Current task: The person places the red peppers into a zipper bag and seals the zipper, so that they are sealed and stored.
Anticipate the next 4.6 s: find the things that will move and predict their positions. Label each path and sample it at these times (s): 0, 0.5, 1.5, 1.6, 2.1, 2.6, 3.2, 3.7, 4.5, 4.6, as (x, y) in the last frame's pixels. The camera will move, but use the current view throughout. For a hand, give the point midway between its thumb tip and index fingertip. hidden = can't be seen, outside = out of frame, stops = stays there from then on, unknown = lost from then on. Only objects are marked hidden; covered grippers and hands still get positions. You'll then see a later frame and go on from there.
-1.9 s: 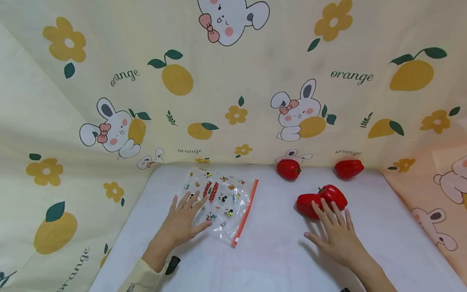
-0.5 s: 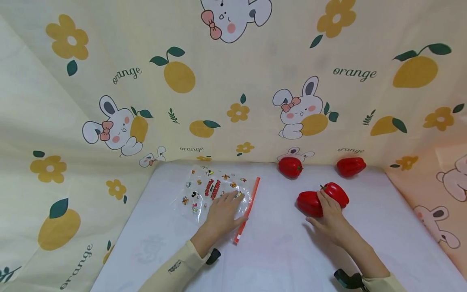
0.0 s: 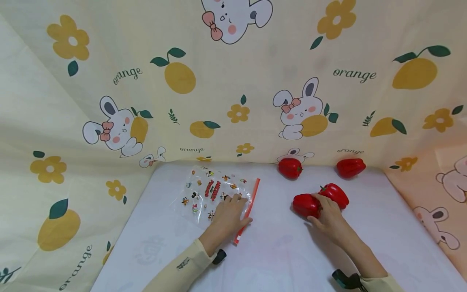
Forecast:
red bell pepper: (306, 205) (299, 209) (279, 210) (276, 210) (263, 207) (260, 204) (254, 198) (249, 195) (241, 193) (238, 194)
left hand: (253, 210) (250, 213) (244, 215) (245, 214) (246, 213) (247, 208) (249, 207) stops
right hand: (314, 209) (308, 210) (290, 212) (287, 212) (274, 210) (271, 206) (265, 199) (260, 196) stops

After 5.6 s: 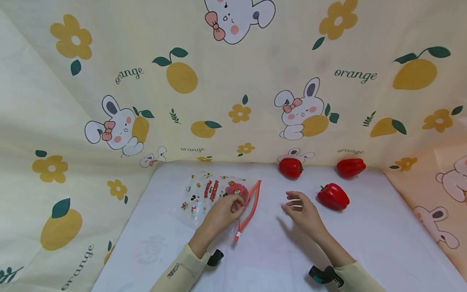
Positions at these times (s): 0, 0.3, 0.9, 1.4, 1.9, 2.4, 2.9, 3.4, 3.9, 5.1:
red bell pepper: (333, 196) (333, 196) (333, 197) (333, 197) (333, 196) (333, 196) (329, 197) (317, 197) (300, 198) (264, 209)
right hand: (288, 200) (302, 199) (329, 195) (342, 194) (343, 195) (344, 199) (339, 200) (325, 200) (308, 202) (274, 212)

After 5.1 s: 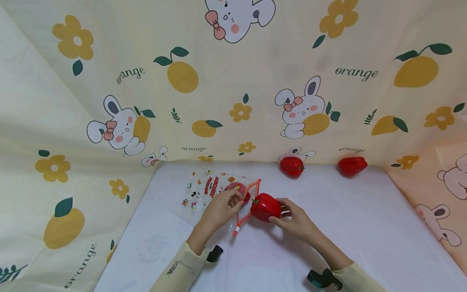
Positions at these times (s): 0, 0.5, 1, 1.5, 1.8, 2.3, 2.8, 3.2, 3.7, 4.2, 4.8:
red bell pepper: (266, 208) (257, 210) (253, 211) (250, 211) (248, 210) (243, 210) (239, 209) (236, 209) stops
right hand: (275, 210) (266, 211) (263, 211) (259, 209) (259, 208) (256, 210) (252, 211) (250, 210) (251, 212) (266, 208) (284, 193)

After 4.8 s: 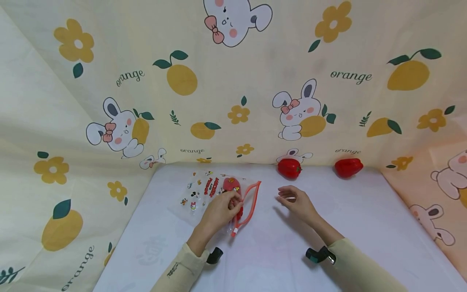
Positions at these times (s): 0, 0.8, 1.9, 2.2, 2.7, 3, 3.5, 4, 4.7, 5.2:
red bell pepper: (289, 168) (289, 168) (289, 169) (289, 169) (289, 169) (286, 172) (281, 177) (276, 185) (269, 194) (263, 199)
right hand: (282, 194) (300, 172) (300, 167) (299, 168) (299, 170) (297, 172) (292, 178) (288, 187) (282, 196) (275, 200)

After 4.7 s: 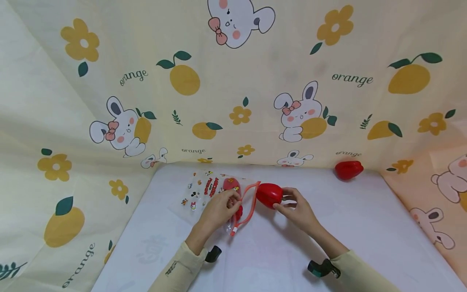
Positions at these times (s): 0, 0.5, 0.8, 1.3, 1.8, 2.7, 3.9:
red bell pepper: (269, 195) (263, 199) (259, 200) (254, 198) (250, 196) (245, 193) (239, 192)
right hand: (282, 197) (276, 201) (271, 202) (265, 200) (262, 198) (257, 196) (259, 194)

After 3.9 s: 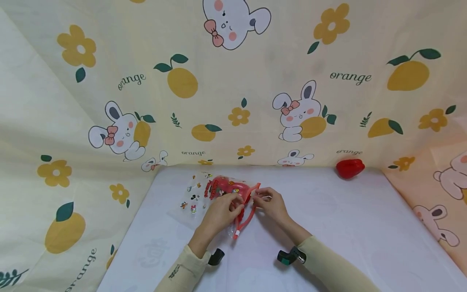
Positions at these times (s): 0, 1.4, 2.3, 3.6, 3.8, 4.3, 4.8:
red bell pepper: (350, 168) (350, 168) (350, 169) (350, 169) (351, 171) (354, 173) (342, 176)
right hand: (259, 195) (321, 178) (355, 164) (358, 165) (360, 167) (366, 172) (352, 176)

